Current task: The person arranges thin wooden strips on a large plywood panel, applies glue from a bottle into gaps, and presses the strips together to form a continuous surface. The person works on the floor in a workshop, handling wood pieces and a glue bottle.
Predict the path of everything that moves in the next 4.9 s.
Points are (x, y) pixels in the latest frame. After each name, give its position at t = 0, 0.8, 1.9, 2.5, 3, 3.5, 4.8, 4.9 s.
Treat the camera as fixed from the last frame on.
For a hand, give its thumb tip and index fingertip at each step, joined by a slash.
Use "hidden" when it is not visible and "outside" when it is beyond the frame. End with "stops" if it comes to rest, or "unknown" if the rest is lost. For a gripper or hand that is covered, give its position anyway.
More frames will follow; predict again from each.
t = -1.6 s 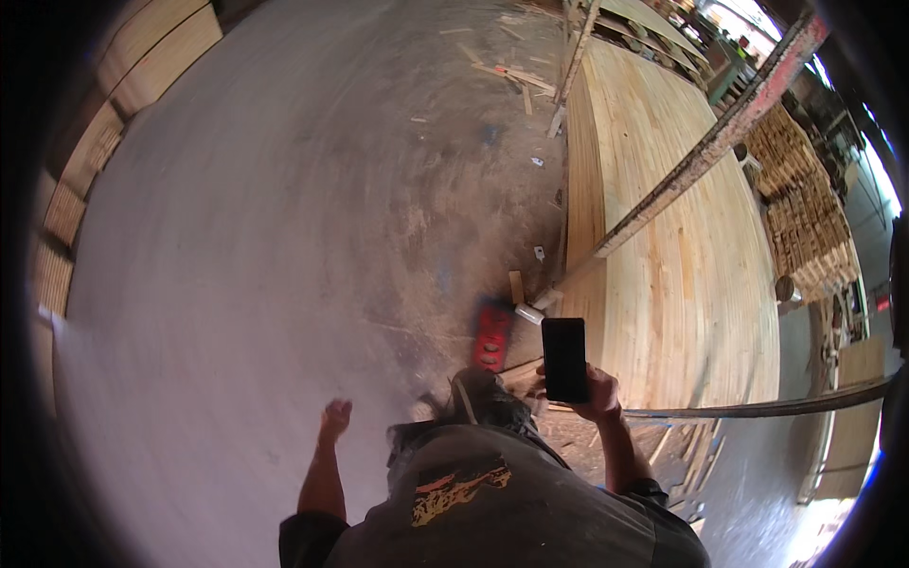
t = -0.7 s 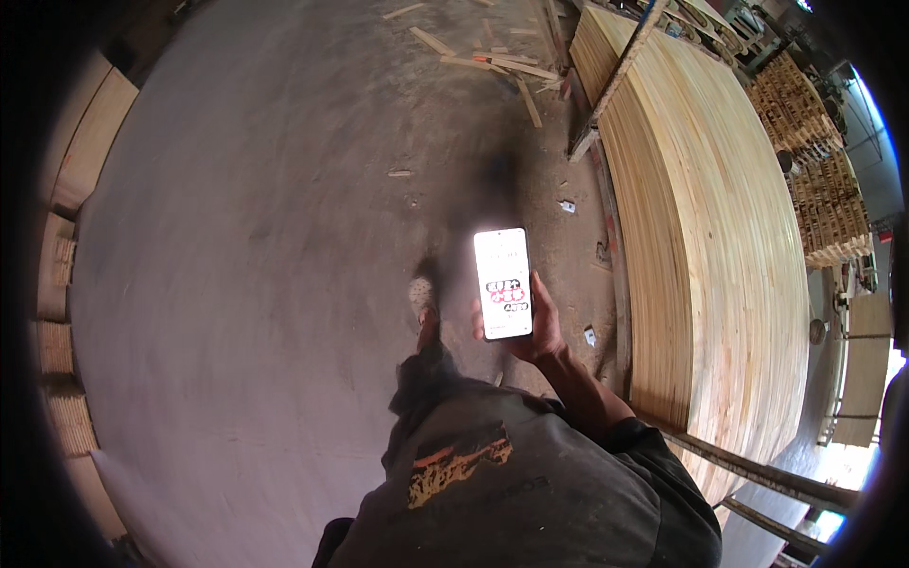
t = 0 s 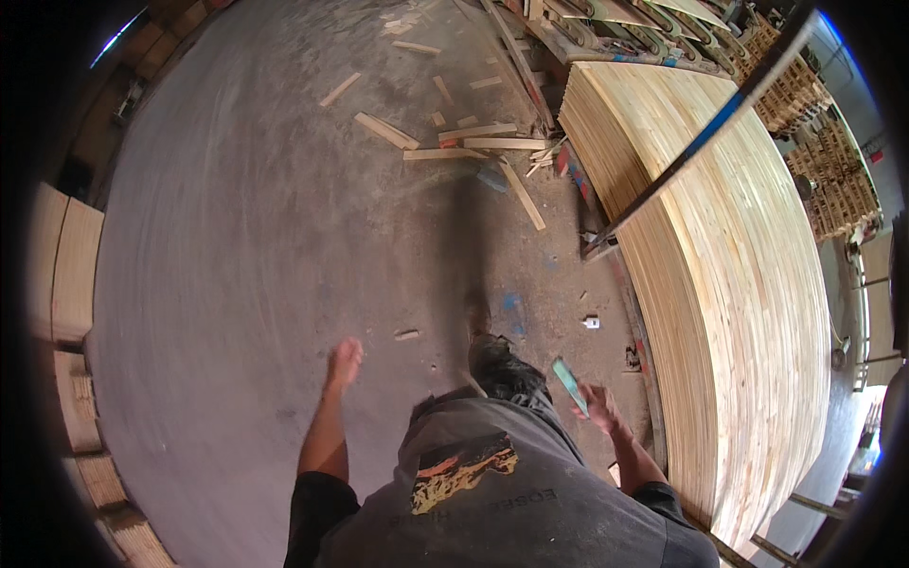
pale finger-jointed wooden strip: (504, 143) (504, 143) (477, 138) (431, 25) (506, 225) (509, 539) outside outside
left hand: (357, 346)/(361, 347) (409, 113)/(405, 121) (427, 135)/(420, 131) (401, 130)/(400, 131) (489, 131)/(491, 145) (597, 451)/(598, 450) outside outside
right hand: (580, 382)/(571, 396) (554, 195)/(550, 198) (481, 138)/(484, 136) (444, 22)/(453, 23) (506, 279)/(503, 269) outside outside outside

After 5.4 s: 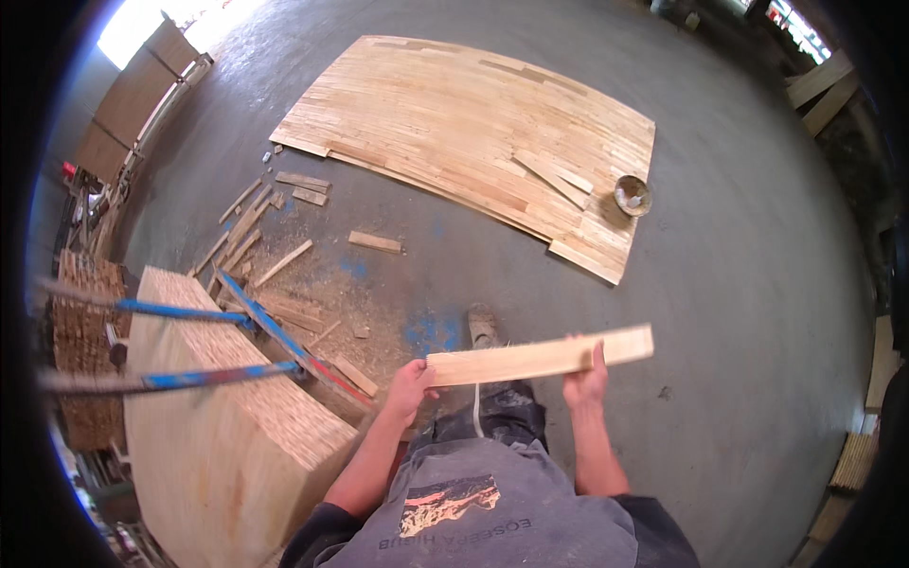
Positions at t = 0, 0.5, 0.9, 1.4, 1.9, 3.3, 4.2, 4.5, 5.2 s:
pale finger-jointed wooden strip: (540, 358) (530, 69) (499, 180) (499, 198) (498, 191) (373, 158) (360, 163) (355, 178) (350, 179)
pale finger-jointed wooden strip: (548, 180) (548, 180) (548, 180) (548, 180) (548, 180) (548, 180) (548, 180) (548, 180) (507, 198)
large panel of joined wooden strips: (469, 131) (469, 131) (469, 131) (483, 151) (484, 149) (493, 168) stops
left hand: (435, 363)/(440, 361) (391, 153)/(397, 161) (366, 148)/(363, 153) (368, 153)/(366, 162) (366, 148)/(362, 158) (373, 169)/(376, 171) (376, 174)/(376, 178) (371, 183)/(372, 188) (365, 179)/(365, 187)
right hand: (599, 343)/(593, 334) (544, 108)/(546, 107) (502, 205)/(507, 209) (497, 211)/(498, 215) (498, 200)/(495, 208) (419, 159)/(415, 161) (397, 174)/(395, 180) (429, 163)/(433, 165) (478, 196)/(482, 188)

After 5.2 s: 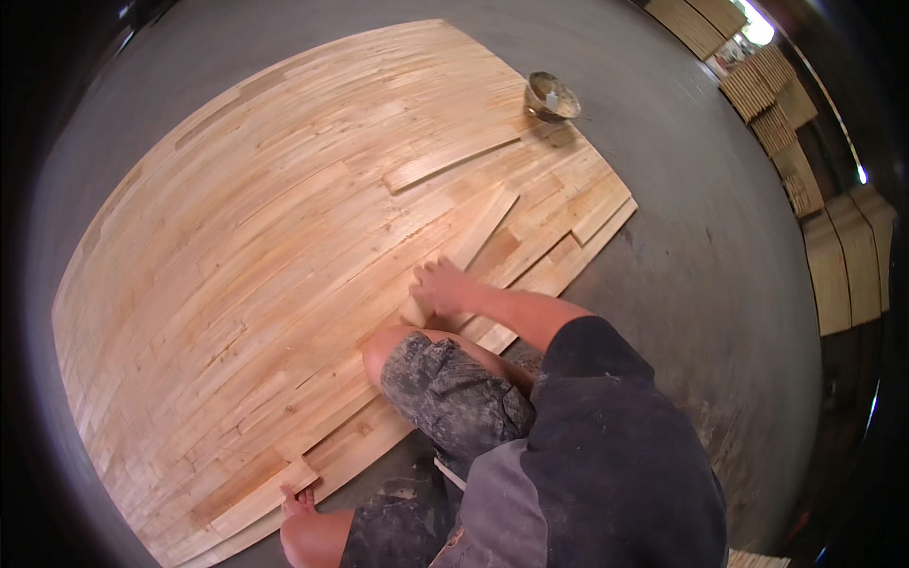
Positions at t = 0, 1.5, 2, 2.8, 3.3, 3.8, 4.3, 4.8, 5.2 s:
pale finger-jointed wooden strip: (462, 248) (542, 287) (539, 284) (596, 212) (604, 232) (558, 279) (535, 275) (506, 303) (506, 303)
pale finger-jointed wooden strip: (454, 158) (454, 158) (454, 158) (454, 158) (454, 158) (454, 158) (454, 158) (439, 153) (414, 275)
left hand: (275, 484)/(288, 485) (251, 388)/(237, 383) (470, 332)/(467, 332) (428, 323)/(403, 316) (417, 275)/(433, 294) (459, 347)/(453, 342) (443, 348)/(437, 356) (349, 406)/(340, 394) (301, 502)/(270, 475)
right hand: (434, 297)/(418, 282) (495, 341)/(488, 316) (509, 332)/(490, 306) (581, 202)/(570, 206) (528, 264)/(523, 244) (511, 315)/(496, 307) (498, 283)/(494, 251) (449, 174)/(431, 140) (438, 268)/(407, 256)

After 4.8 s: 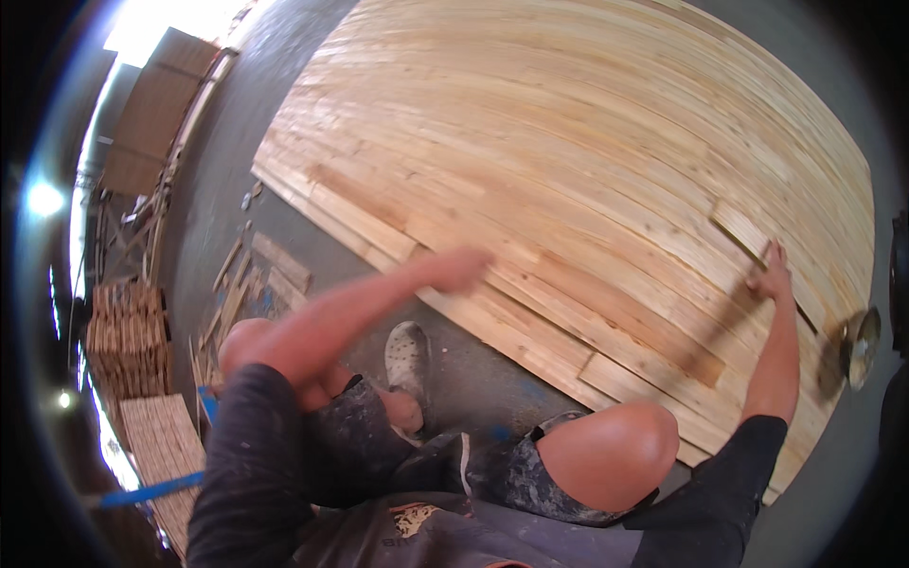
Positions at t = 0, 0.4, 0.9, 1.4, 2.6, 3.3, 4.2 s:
pale finger-jointed wooden strip: (767, 258) (635, 296) (497, 263) (511, 277) (530, 261) (522, 268) (505, 305)
left hand: (480, 283)/(490, 270) (371, 268)/(384, 232) (413, 278)/(419, 242) (414, 275)/(421, 243) stops
right hand: (753, 281)/(774, 242) (654, 318)/(654, 279) (515, 289)/(531, 244) (569, 296)/(569, 298) (545, 290)/(567, 263) (549, 262)/(545, 284) (528, 299)/(555, 322)

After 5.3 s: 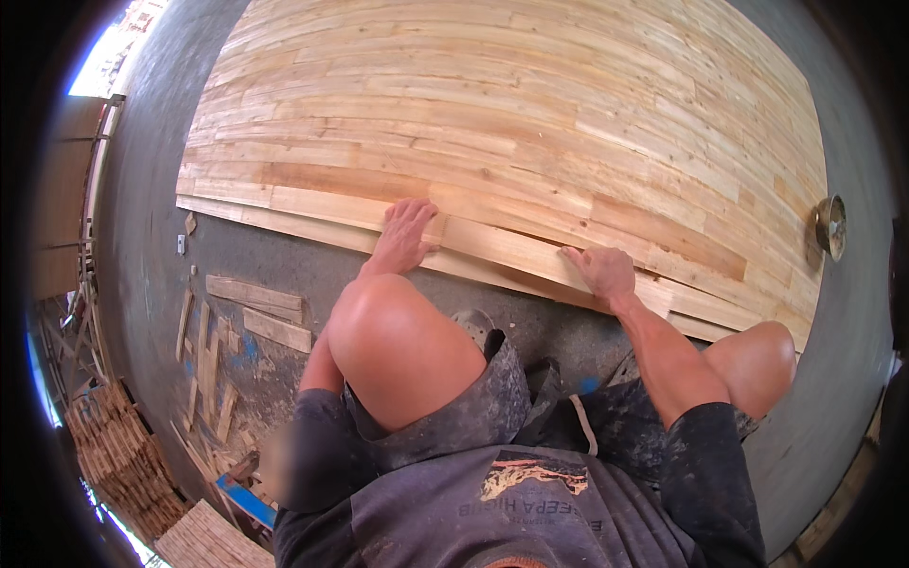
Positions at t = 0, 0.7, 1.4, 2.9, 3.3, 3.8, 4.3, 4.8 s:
pale finger-jointed wooden strip: (355, 210) (360, 213) (331, 213) (297, 224) (299, 222) (302, 214) (315, 212) (318, 213)
pale finger-jointed wooden strip: (557, 263) (576, 264) (562, 250) (455, 271) (455, 271) (551, 253) (506, 263) (507, 269)
left hand: (434, 247)/(436, 211) (433, 248)/(437, 213) (386, 254)/(394, 204) (337, 277)/(346, 213) (333, 277)/(345, 212) (344, 260)/(356, 198) (372, 250)/(383, 195) (380, 250)/(388, 199)
right hand: (564, 254)/(590, 269) (581, 253)/(607, 268) (543, 224)/(559, 222) (364, 223)/(353, 222) (366, 229)/(366, 225) (513, 267)/(504, 224) (480, 270)/(477, 220) (471, 267)/(471, 219)

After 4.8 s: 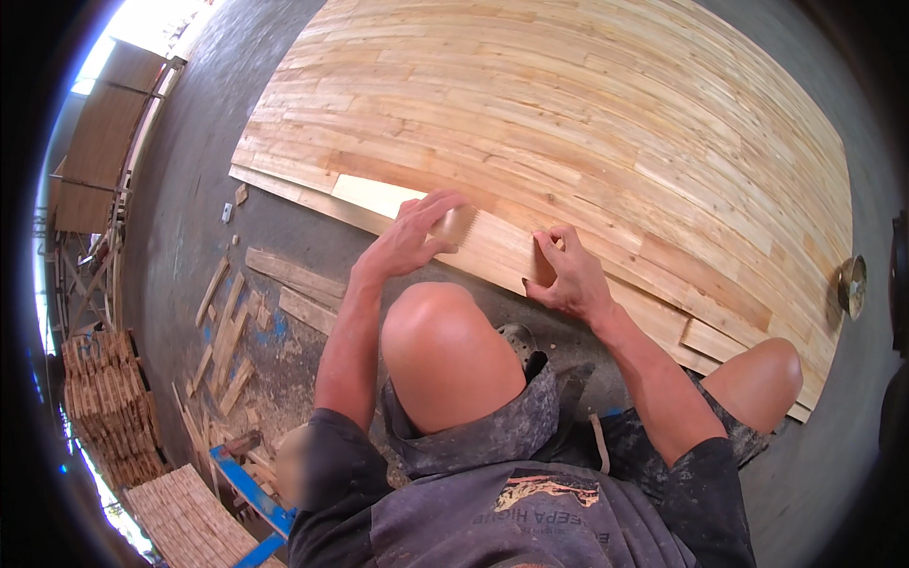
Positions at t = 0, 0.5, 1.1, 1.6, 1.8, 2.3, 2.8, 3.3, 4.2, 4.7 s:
pale finger-jointed wooden strip: (395, 203) (400, 201) (414, 213) (413, 212) (413, 212) (415, 213) (414, 213) (419, 212) (419, 204) (403, 193)
pale finger-jointed wooden strip: (579, 278) (605, 286) (634, 292) (632, 293) (630, 293) (631, 292) (627, 293) (602, 283) (589, 274) (569, 272)
left hand: (448, 250)/(465, 204) (459, 251)/(470, 199) (471, 261)/(481, 227) (477, 263)/(486, 231) (479, 264)/(488, 231) (480, 263)/(490, 231) (482, 264)/(489, 231) (493, 258)/(488, 220) (511, 237)/(497, 202) (559, 206)/(568, 164)
right hand: (531, 281)/(538, 236) (523, 278)/(528, 234) (532, 289)/(533, 246) (535, 292)/(537, 250) (535, 293)/(538, 250) (537, 292)/(540, 250) (540, 291)/(542, 253) (549, 288)/(555, 249) (547, 291)/(563, 249) (555, 290)/(580, 248)

